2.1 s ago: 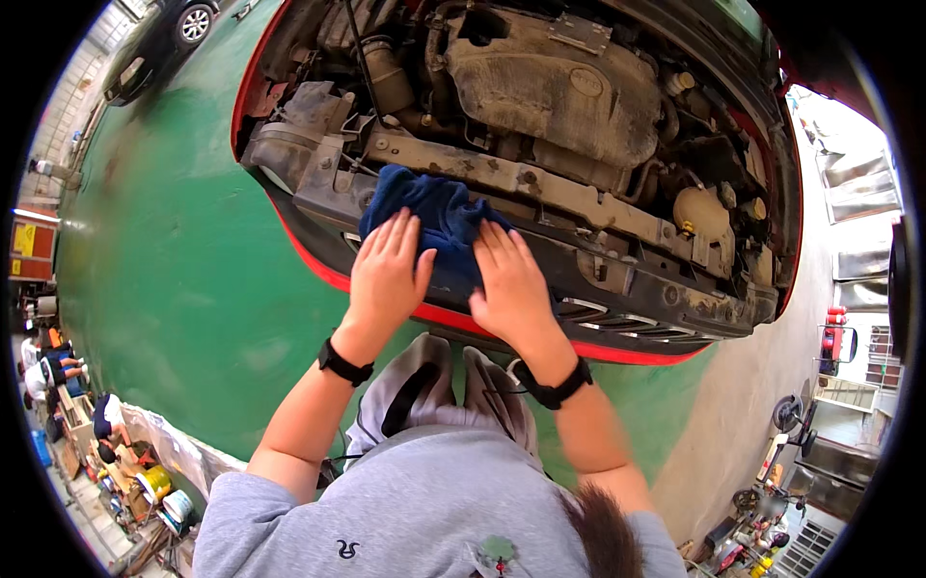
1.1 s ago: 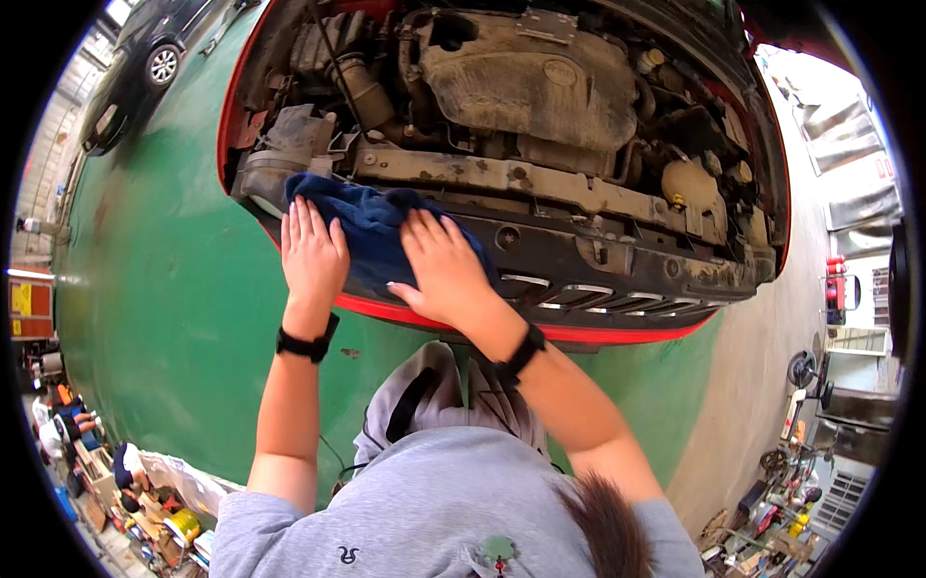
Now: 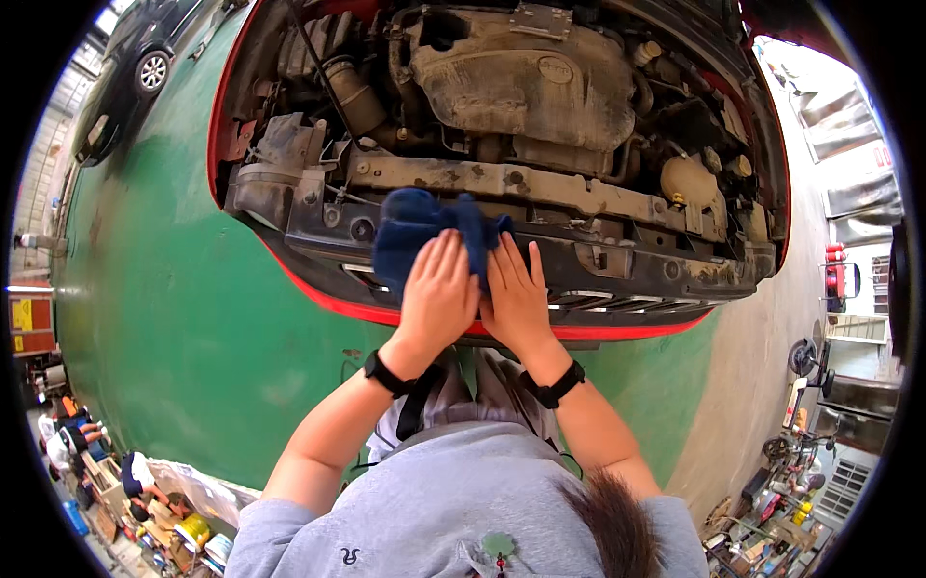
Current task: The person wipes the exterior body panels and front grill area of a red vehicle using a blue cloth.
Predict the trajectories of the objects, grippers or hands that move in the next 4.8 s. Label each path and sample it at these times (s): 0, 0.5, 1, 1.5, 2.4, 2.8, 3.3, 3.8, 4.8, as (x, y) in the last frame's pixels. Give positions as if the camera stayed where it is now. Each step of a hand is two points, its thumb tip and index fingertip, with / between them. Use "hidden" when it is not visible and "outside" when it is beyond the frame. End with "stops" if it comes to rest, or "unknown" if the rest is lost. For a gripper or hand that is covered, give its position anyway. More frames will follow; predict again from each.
dark blue cloth: (434, 228) (488, 246) (520, 240) (540, 246) (606, 260) (623, 272) (651, 277) (661, 270) (685, 264)
left hand: (465, 275)/(455, 243) (527, 290)/(523, 255) (534, 274)/(527, 237) (532, 257)/(516, 218) (619, 307)/(613, 273) (617, 300)/(616, 264) (637, 312)/(642, 275) (690, 303)/(692, 269) (682, 292)/(669, 270)
right hand: (490, 294)/(490, 250) (546, 298)/(567, 263) (544, 287)/(560, 250) (564, 268)/(581, 237) (638, 298)/(647, 270) (650, 311)/(653, 301) (666, 308)/(680, 281) (699, 297)/(704, 278) (682, 306)/(687, 275)

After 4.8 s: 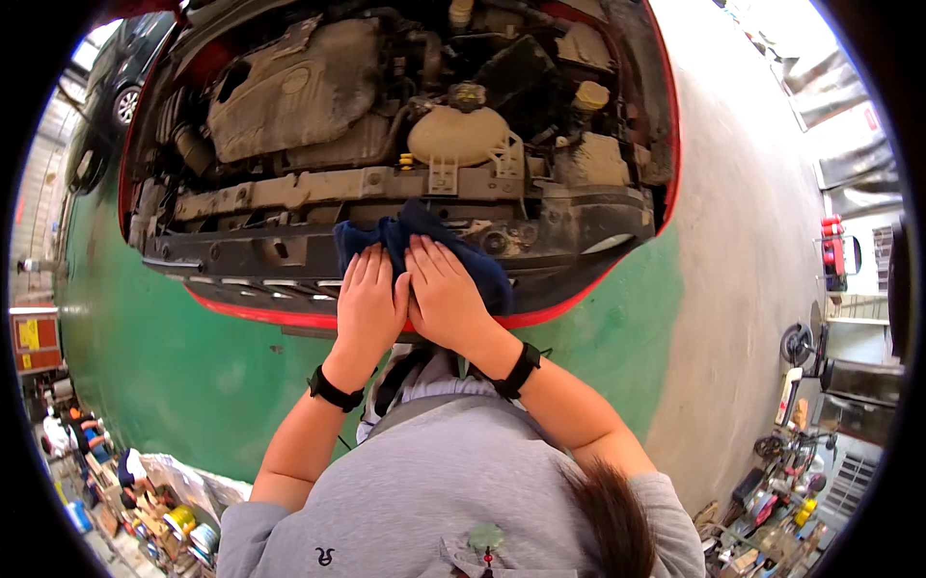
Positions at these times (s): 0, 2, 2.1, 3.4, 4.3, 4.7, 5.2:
dark blue cloth: (412, 238) (527, 225) (535, 220) (519, 237) (436, 303) (387, 329) (338, 302)
left hand: (404, 274)/(386, 249) (556, 266)/(561, 230) (561, 264)/(566, 228) (507, 288)/(502, 249) (399, 324)/(400, 309) (342, 322)/(339, 312) (319, 288)/(313, 283)
right hand: (412, 291)/(416, 251) (593, 233)/(602, 203) (595, 230)/(607, 201) (537, 271)/(543, 240) (465, 321)/(459, 301) (439, 311)/(435, 299) (358, 294)/(354, 283)

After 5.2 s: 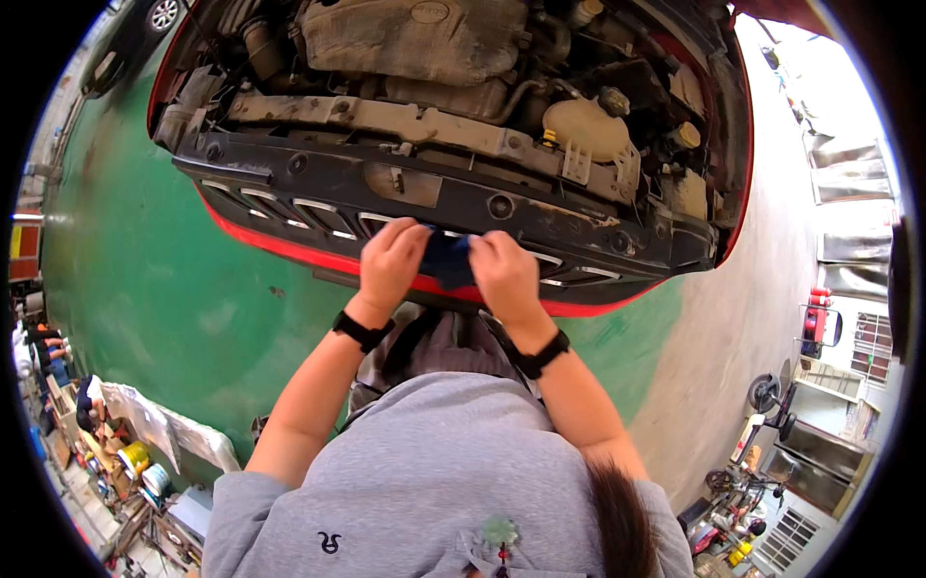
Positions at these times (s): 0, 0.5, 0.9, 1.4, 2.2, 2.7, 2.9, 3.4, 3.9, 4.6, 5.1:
dark blue cloth: (447, 257) (463, 259) (450, 256) (464, 262) (550, 286) (605, 293) (597, 288) (523, 279) (370, 245) (377, 249) (346, 231)
left hand: (425, 237)/(423, 230) (447, 229)/(442, 228) (431, 235)/(429, 234) (452, 242)/(451, 238) (534, 276)/(539, 270) (580, 292)/(589, 285) (566, 290)/(574, 280) (466, 269)/(470, 265) (328, 228)/(324, 227) (330, 246)/(326, 242) (314, 205)/(311, 199)
right hand: (472, 254)/(472, 241) (482, 248)/(484, 242) (476, 250)/(477, 248) (486, 252)/(488, 252) (563, 281)/(566, 279) (615, 292)/(622, 290) (620, 286)/(627, 282) (567, 283)/(570, 274) (419, 238)/(420, 231) (421, 234)/(425, 238) (396, 231)/(396, 224)

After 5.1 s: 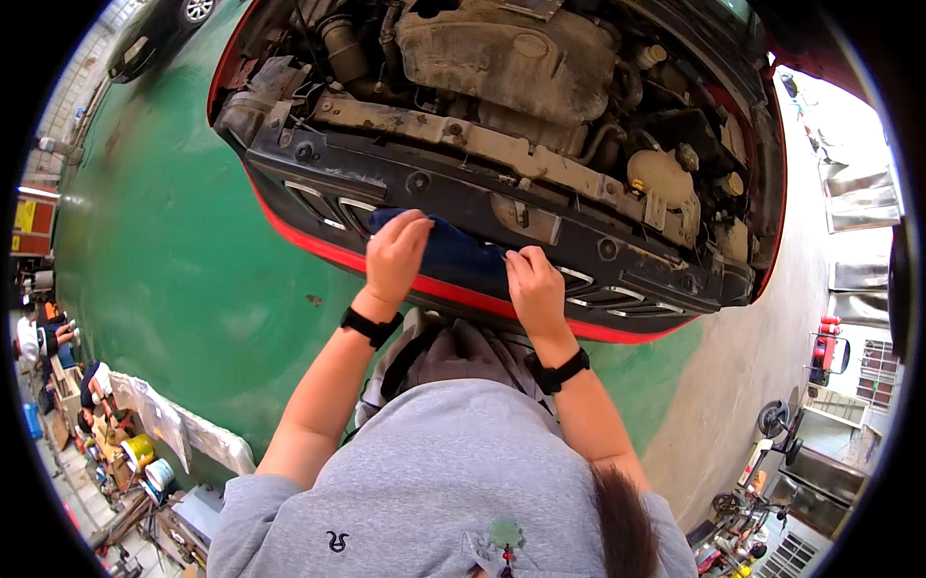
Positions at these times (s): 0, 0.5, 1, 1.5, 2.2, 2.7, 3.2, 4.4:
dark blue cloth: (456, 256) (391, 242) (346, 213) (349, 232) (326, 214) (309, 217) (351, 259) (330, 246)
left hand: (423, 226)/(422, 221) (365, 229)/(366, 222) (331, 201)/(330, 195) (347, 225)/(350, 217) (302, 197)/(301, 193) (288, 201)/(286, 195) (314, 254)/(318, 247) (321, 249)/(308, 227)
right hand: (503, 260)/(505, 254) (421, 242)/(421, 238) (371, 218)/(370, 205) (361, 225)/(361, 212) (361, 217)/(361, 211) (328, 222)/(328, 216) (387, 281)/(395, 276) (360, 275)/(344, 251)

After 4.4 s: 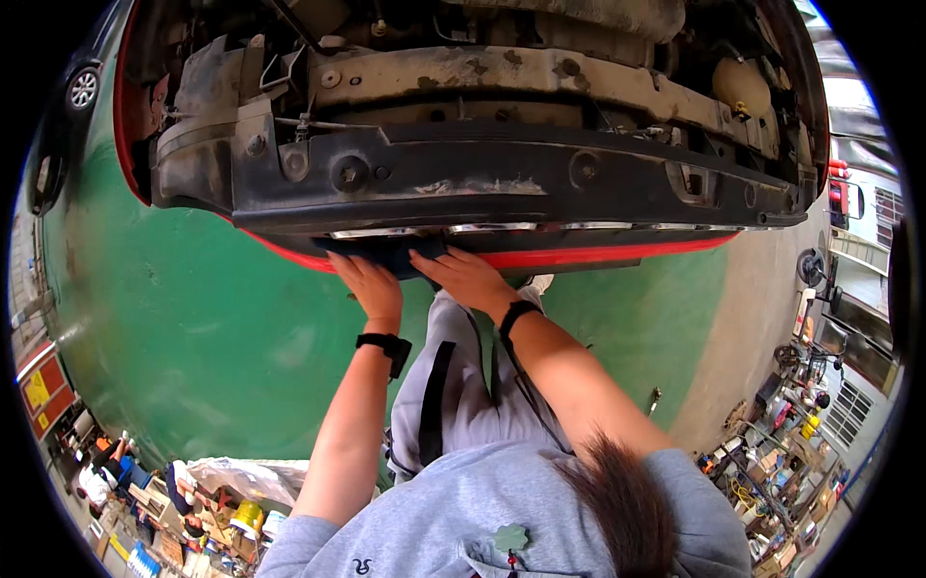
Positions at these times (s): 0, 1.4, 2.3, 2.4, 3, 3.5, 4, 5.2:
dark blue cloth: (388, 256) (625, 242) (636, 238) (666, 237) (684, 236) (719, 262) (724, 230) (581, 260)
left hand: (375, 262)/(346, 245) (604, 251)/(574, 235) (597, 255)/(605, 245) (618, 252)/(630, 240) (647, 239)/(648, 232) (703, 284)/(707, 280) (703, 260)/(705, 253) (496, 293)/(502, 275)
right hand: (443, 274)/(412, 257) (661, 257)/(658, 240) (648, 251)/(657, 241) (684, 236)/(690, 234) (686, 240)/(697, 231) (724, 247)/(724, 249) (742, 202)/(740, 205) (638, 239)/(637, 244)

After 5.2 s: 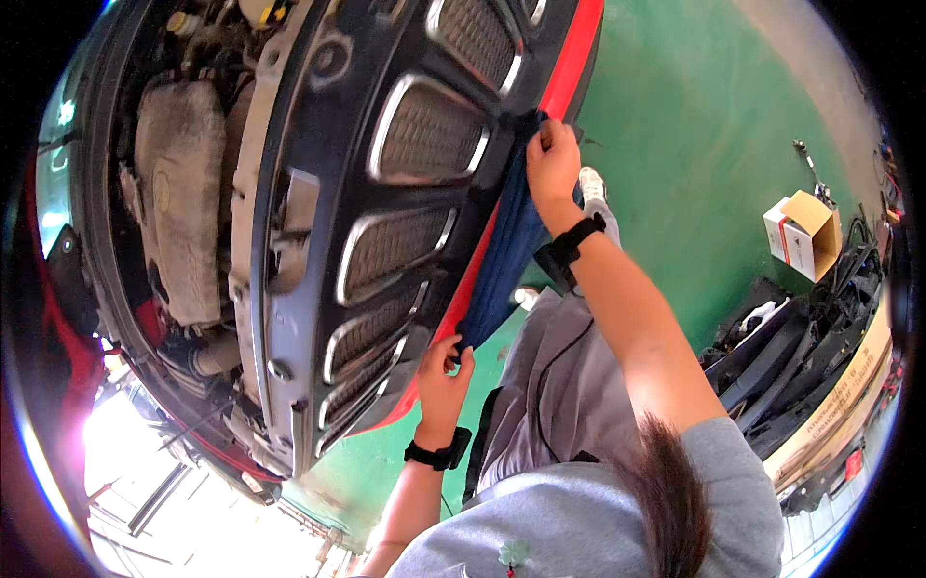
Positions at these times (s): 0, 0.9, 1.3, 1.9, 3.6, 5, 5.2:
dark blue cloth: (503, 243) (417, 403) (443, 352) (576, 69) (566, 131) (513, 245) (497, 273)
left hand: (469, 353)/(457, 339) (383, 439)/(376, 441) (428, 386)/(399, 380) (547, 145)/(530, 105) (557, 188)/(565, 161) (477, 361)/(481, 332) (453, 383)/(455, 352)
right hand: (536, 134)/(542, 138) (427, 367)/(429, 361) (462, 315)/(466, 310) (592, 14)/(596, 5) (567, 99)/(572, 80) (514, 245)/(504, 211) (475, 293)/(480, 259)

